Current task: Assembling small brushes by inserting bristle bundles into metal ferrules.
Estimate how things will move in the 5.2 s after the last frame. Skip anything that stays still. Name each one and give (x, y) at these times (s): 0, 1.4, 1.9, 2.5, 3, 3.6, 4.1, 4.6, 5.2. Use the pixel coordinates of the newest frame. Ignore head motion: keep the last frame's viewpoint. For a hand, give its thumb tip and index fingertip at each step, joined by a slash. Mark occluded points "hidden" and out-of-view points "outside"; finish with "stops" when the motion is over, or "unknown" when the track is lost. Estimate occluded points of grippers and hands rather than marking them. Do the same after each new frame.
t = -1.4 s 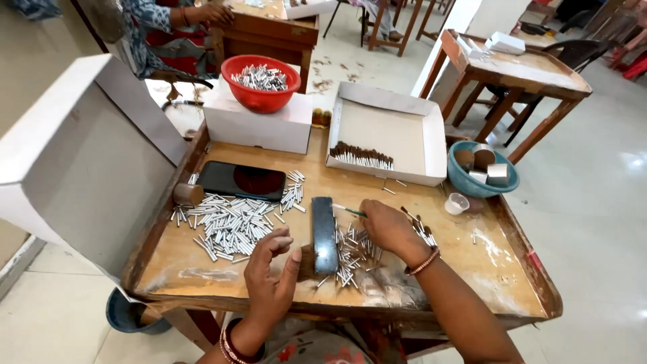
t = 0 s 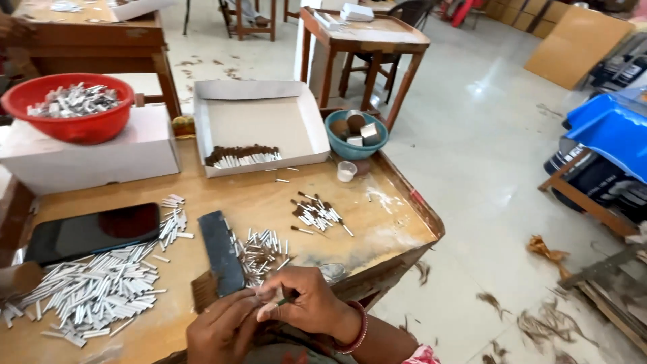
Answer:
thin green-handled poking tool: (286, 299) (273, 244) (249, 288) (276, 302) (296, 314) (315, 230) (287, 241) (281, 301) (257, 295)
metal ferrule with bristles: (265, 300) (199, 270) (208, 274) (256, 292) (270, 304) (298, 236) hidden hidden hidden
metal ferrule with bristles: hidden hidden hidden hidden hidden hidden hidden (254, 302) (210, 289)
left hand: (260, 310)/(256, 299) (198, 282)/(200, 272) (200, 282)/(208, 280) (248, 306)/(251, 300) (243, 307)/(253, 304) (196, 285)/(175, 269) (199, 286)/(191, 277) (241, 301)/(249, 298) (208, 293)/(213, 289)
right hand: (258, 314)/(266, 297) (281, 257)/(275, 245) (268, 293)/(263, 283) (268, 308)/(269, 291) (273, 316)/(275, 306) (308, 231)/(313, 228) (291, 254)/(293, 248) (262, 308)/(264, 296) (271, 297)/(267, 286)

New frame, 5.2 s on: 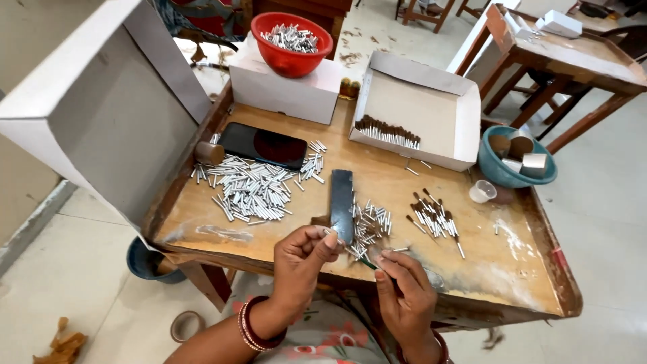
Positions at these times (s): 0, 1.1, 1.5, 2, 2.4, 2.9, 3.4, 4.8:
thin green-handled poking tool: (368, 263) (393, 291) (393, 294) (404, 309) (414, 256) (413, 298) (402, 293) (394, 288)
metal ferrule with bristles: (332, 236) (364, 272) (366, 272) (372, 272) hidden hidden hidden hidden
metal ferrule with bristles: (400, 250) (400, 250) (400, 250) (400, 250) (401, 254) (379, 270) (365, 256) (365, 262)
left hand: (330, 238)/(333, 237) (359, 272)/(361, 266) (361, 273)/(367, 256) (371, 285)/(373, 280) (323, 226)/(321, 212) (375, 277)/(381, 274) (366, 263)/(372, 266) (362, 267)/(365, 263)
right hand: (378, 271)/(380, 259) (375, 283)/(376, 277) (376, 285)/(377, 279) (378, 291)/(381, 282) (406, 259)/(407, 254) (380, 285)/(395, 281) (372, 272)/(386, 268) (375, 280)/(380, 272)

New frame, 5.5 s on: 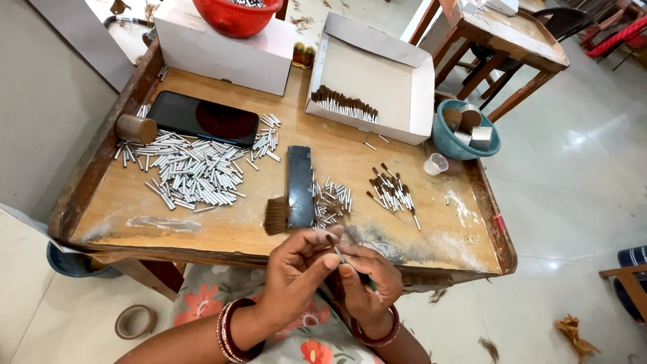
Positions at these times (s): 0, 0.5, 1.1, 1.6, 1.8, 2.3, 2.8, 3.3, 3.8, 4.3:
thin green-handled poking tool: (368, 281) (383, 243) (360, 214) (354, 254) (350, 238) (335, 237) (361, 269) (369, 293) (374, 194) (365, 195)
metal ferrule with bristles: (336, 249) (367, 216) hidden hidden hidden hidden hidden hidden hidden hidden
metal ferrule with bristles: hidden hidden hidden (334, 231) (308, 218) (312, 222) (336, 254) (341, 254) hidden hidden
left hand: (323, 251)/(327, 243) (323, 230)/(320, 209) (299, 207)/(295, 199) (330, 235)/(334, 231) (304, 219)/(309, 217) (312, 223)/(312, 226) (325, 246)/(328, 250) (341, 258)/(337, 264) (293, 198)/(290, 186) (311, 210)/(311, 210)
right hand: (342, 264)/(347, 258) (375, 234)/(375, 229) (363, 217)/(367, 213) (333, 239)/(353, 224) (350, 244)/(349, 225) (341, 243)/(346, 234) (344, 261)/(347, 255) (344, 271)/(351, 267) (369, 197)/(373, 191) (353, 197)/(356, 195)

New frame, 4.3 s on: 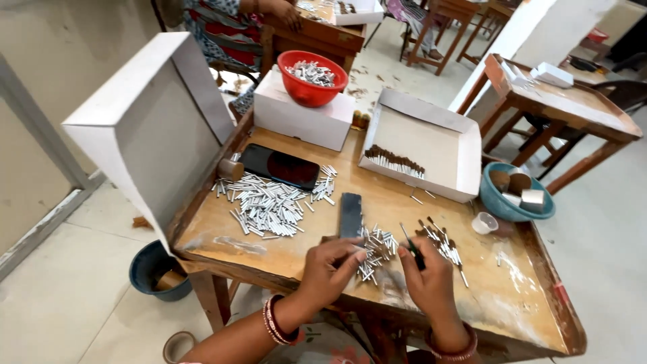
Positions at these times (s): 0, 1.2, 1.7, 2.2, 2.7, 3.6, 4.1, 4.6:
thin green-handled poking tool: (413, 249) hidden (407, 311) (417, 331) (435, 282) (411, 259) (409, 304) (415, 300)
metal ferrule with bristles: (360, 249) (358, 257) (377, 290) (380, 300) hidden hidden hidden hidden
left hand: (362, 255)/(362, 256) (358, 259)/(356, 262) (369, 295)/(372, 290) (363, 294)/(367, 284) (352, 263)/(349, 245) (345, 250)/(343, 242) (375, 282)/(378, 278) (374, 275)/(377, 275)

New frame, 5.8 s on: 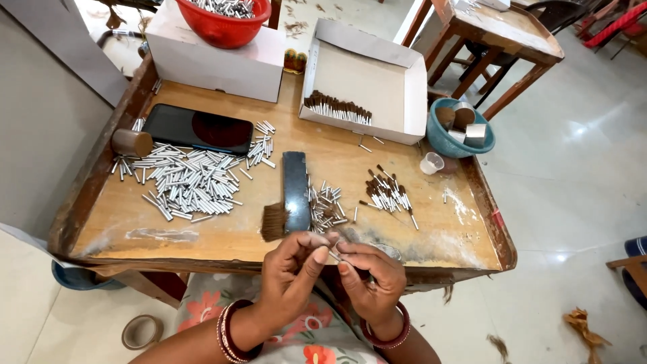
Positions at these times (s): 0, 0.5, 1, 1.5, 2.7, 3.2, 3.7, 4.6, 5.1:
thin green-handled poking tool: (362, 273) (364, 294) (386, 202) (366, 213) (362, 263) (335, 250) (333, 249) (361, 276) (374, 256)
metal ferrule with bristles: (333, 254) (335, 256) (369, 200) hidden hidden hidden hidden hidden hidden
metal ferrule with bristles: hidden hidden hidden hidden (317, 241) (306, 239) (308, 232) (333, 256) hidden
left hand: (323, 254)/(327, 250) (329, 256)/(332, 258) (286, 210)/(282, 194) (294, 220)/(294, 212) (310, 242)/(315, 238) (299, 235)/(302, 232) (308, 237)/(311, 238) (323, 249)/(328, 252) (327, 251)/(329, 232)
right hand: (341, 263)/(345, 257) (340, 268)/(347, 265) (374, 204)/(378, 201) (358, 216)/(362, 213) (341, 262)/(348, 240) (343, 251)/(348, 244) (342, 253)/(345, 244) (343, 267)/(346, 261) (354, 242)/(357, 236)

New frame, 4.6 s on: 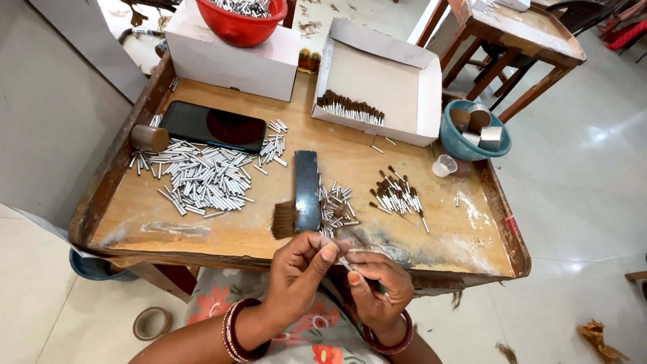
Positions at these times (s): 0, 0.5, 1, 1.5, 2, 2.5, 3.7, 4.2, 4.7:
thin green-handled poking tool: (370, 282) (384, 261) (368, 209) (363, 261) (343, 245) (364, 275) (361, 189) (373, 194) (378, 193)
metal ferrule with bristles: hidden hidden hidden (336, 248) (315, 223) (333, 250) hidden hidden hidden
metal ferrule with bristles: hidden hidden hidden hidden hidden hidden hidden (348, 199) (310, 212)
left hand: (333, 253)/(337, 256) (337, 255)/(339, 236) (337, 304)/(357, 270) (333, 246)/(336, 241) (316, 229)/(318, 228) (337, 260)/(334, 258) (301, 209)/(299, 200) (306, 213)/(304, 205) (318, 225)/(318, 222)
right hand: (352, 272)/(356, 266) (364, 247)/(366, 240) (364, 210)/(368, 205) (339, 256)/(357, 233) (346, 248)/(351, 239) (345, 266)/(349, 259) (356, 193)/(357, 188) (355, 201)/(360, 195) (368, 213)/(366, 196)

